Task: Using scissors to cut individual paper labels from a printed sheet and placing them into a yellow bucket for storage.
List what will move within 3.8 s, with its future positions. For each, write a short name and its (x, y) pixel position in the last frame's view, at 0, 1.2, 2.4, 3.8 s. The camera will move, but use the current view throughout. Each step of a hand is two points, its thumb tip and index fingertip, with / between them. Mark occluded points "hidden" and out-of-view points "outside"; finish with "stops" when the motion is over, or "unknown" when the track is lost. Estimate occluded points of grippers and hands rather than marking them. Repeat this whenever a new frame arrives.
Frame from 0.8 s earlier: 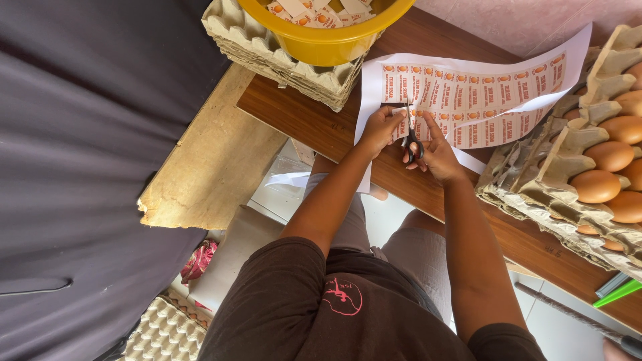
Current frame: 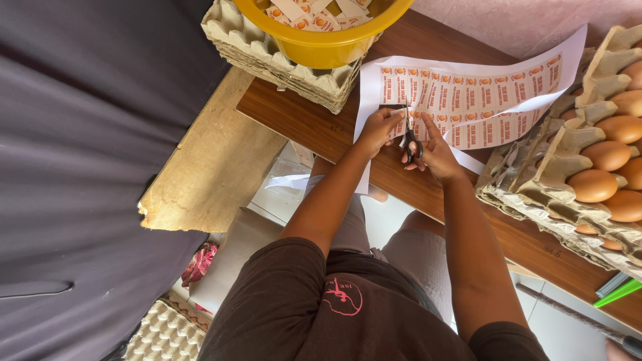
black-handled scissors: (410, 136) (410, 136) (411, 136) (433, 145)
right hand: (408, 145)/(421, 113) (408, 146)/(423, 111) (411, 148)/(424, 113) (430, 152)/(437, 136)

